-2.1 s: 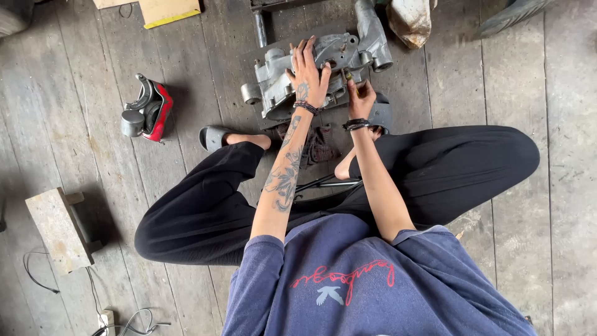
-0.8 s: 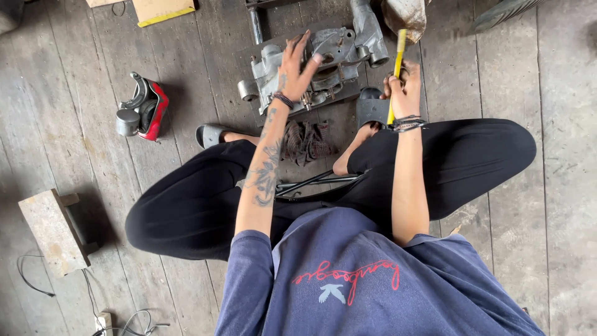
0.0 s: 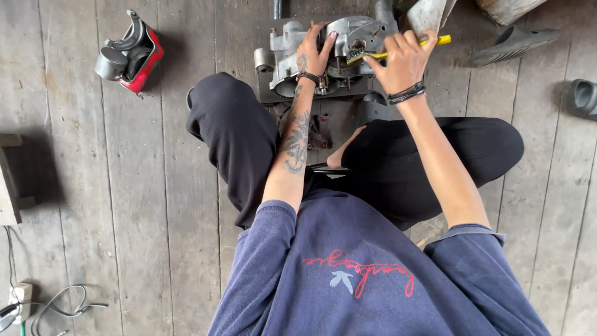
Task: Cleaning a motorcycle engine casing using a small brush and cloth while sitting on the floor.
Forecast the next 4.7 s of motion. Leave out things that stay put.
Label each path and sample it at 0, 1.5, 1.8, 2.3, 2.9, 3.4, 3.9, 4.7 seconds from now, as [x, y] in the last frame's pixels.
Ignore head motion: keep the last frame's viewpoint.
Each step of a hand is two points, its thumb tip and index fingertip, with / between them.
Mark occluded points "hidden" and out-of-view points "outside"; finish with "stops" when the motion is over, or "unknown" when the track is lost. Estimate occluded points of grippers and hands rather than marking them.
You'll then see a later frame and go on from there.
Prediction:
small yellow-handled wire brush: [399, 49] [398, 43] [394, 40] outside [404, 3] outside outside outside
left hand: [335, 34]/[327, 23] [333, 37]/[330, 23] [333, 37]/[329, 24] [331, 35]/[328, 20] [333, 38]/[329, 22] [333, 41]/[330, 23] [335, 41]/[328, 22] [338, 50]/[332, 29]
right hand: [366, 54]/[383, 53] [377, 24]/[378, 20] [370, 30]/[374, 25] [351, 15]/[358, 10] [378, 14]/[384, 7] [359, 12]/[367, 9] [356, 18]/[359, 10] [350, 31]/[351, 20]

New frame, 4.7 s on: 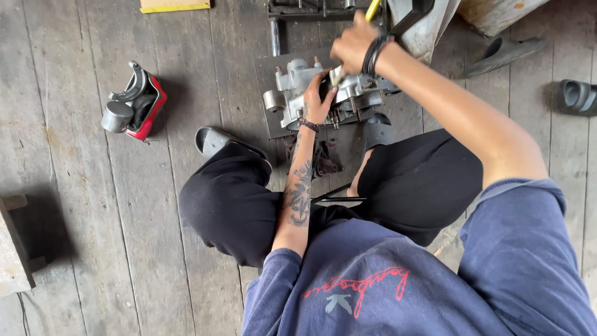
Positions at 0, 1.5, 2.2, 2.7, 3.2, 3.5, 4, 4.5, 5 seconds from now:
small yellow-handled wire brush: [356, 39] [405, 43] [403, 45] [396, 46] [392, 47] [386, 48] [414, 61] [421, 59] [413, 59]
left hand: [335, 88]/[328, 70] [331, 86]/[323, 68] [329, 89]/[321, 71] [328, 86]/[320, 67] [325, 88]/[317, 70] [318, 85]/[311, 66] [321, 93]/[314, 74] [323, 91]/[317, 72] [327, 95]/[315, 72]
right hand: [346, 72]/[347, 62] [372, 58]/[381, 55] [373, 58]/[384, 55] [365, 66]/[373, 62] [360, 74]/[366, 64] [359, 68]/[365, 59] [384, 63]/[394, 63] [388, 72]/[399, 66] [380, 76]/[389, 69]

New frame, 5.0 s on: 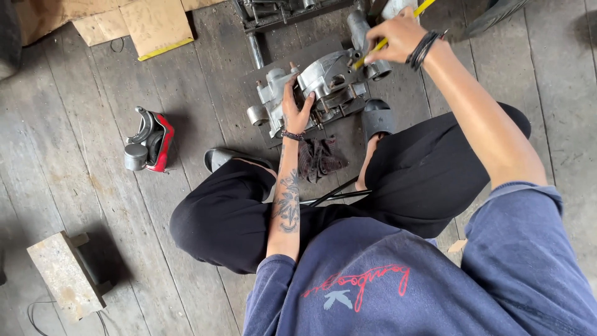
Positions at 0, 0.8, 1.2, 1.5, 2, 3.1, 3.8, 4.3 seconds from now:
small yellow-handled wire brush: [395, 34] [384, 74] [386, 78] [401, 63] hidden [395, 56] [381, 23] [370, 30]
right hand: [365, 61]/[373, 52] [351, 68]/[361, 65] [347, 70]/[363, 71] [366, 63]/[377, 60] unknown

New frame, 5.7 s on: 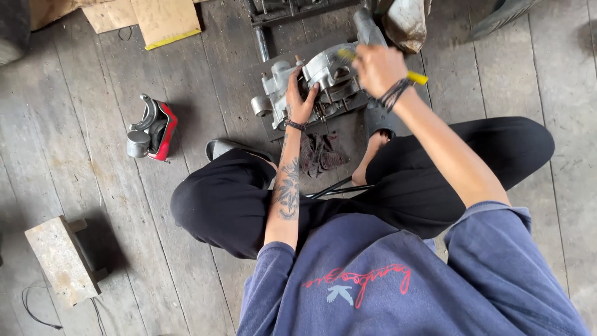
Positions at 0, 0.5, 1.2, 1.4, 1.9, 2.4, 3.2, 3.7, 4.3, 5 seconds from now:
small yellow-handled wire brush: [383, 67] [377, 71] [391, 56] [397, 58] [402, 62] [361, 62] [292, 96] [285, 88] [288, 93] [281, 94]
left hand: [318, 84]/[302, 66] [320, 85]/[304, 68] [317, 76]/[300, 59] [316, 75]/[299, 58] [314, 71]/[298, 55] [312, 75]/[310, 64] [298, 87]/[297, 69] [289, 91]/[291, 75] [293, 90]/[293, 85] [289, 94]/[290, 90]
right hand: [355, 64]/[359, 66] [351, 67]/[356, 65] [362, 59]/[366, 49] [366, 62]/[369, 53] [375, 62]/[381, 58] [365, 70]/[355, 59] [343, 78]/[343, 56] [347, 77]/[346, 57] [339, 159]/[337, 147] [319, 197]/[308, 192]

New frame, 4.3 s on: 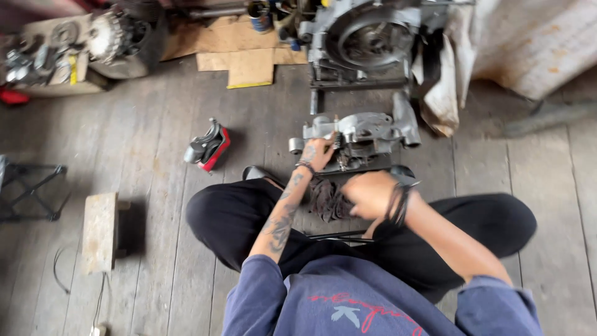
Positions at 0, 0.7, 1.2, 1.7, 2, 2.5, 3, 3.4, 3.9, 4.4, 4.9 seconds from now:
small yellow-handled wire brush: [326, 147] [321, 146] [323, 155] [326, 164] [326, 149] [325, 153] [332, 159] [331, 154] [330, 157] [324, 153] [317, 158]
left hand: [331, 145]/[332, 142] [327, 148]/[329, 145] [326, 142]/[327, 142] [332, 161]/[336, 154] [330, 146]/[334, 137] [327, 153]/[328, 153] [336, 156]/[338, 142] [331, 152]/[334, 134] [331, 152]/[335, 147] [327, 149]/[327, 147] [325, 141]/[323, 139]
right hand: [354, 203]/[354, 194] [324, 200]/[317, 195] [305, 198]/[308, 192] [306, 301]/[269, 280] [372, 167]/[366, 145] [382, 113]/[381, 111] [380, 116]/[384, 113] stops

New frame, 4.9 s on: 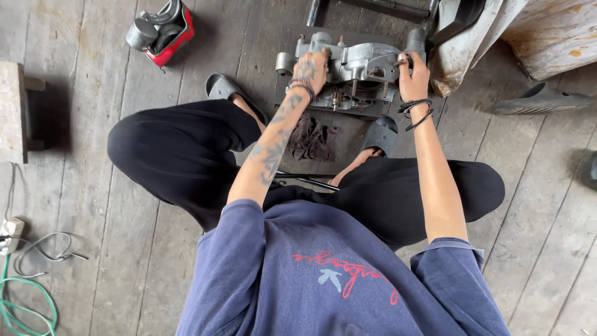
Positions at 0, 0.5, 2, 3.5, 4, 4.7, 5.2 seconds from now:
small yellow-handled wire brush: [308, 85] [299, 89] [292, 101] [281, 119] [274, 120] [337, 123] [323, 122]
left hand: [323, 64]/[321, 61] [304, 87]/[305, 89] [295, 98]/[296, 93] [290, 102]/[290, 104] [283, 107]/[279, 110] [306, 105]/[303, 91] [328, 85]/[321, 64]
right hand: [402, 57]/[403, 53] [402, 54]/[403, 53] [409, 59]/[411, 60] [406, 55]/[405, 59] [427, 63]/[433, 52] [342, 133]/[346, 125] [329, 125]/[332, 113]

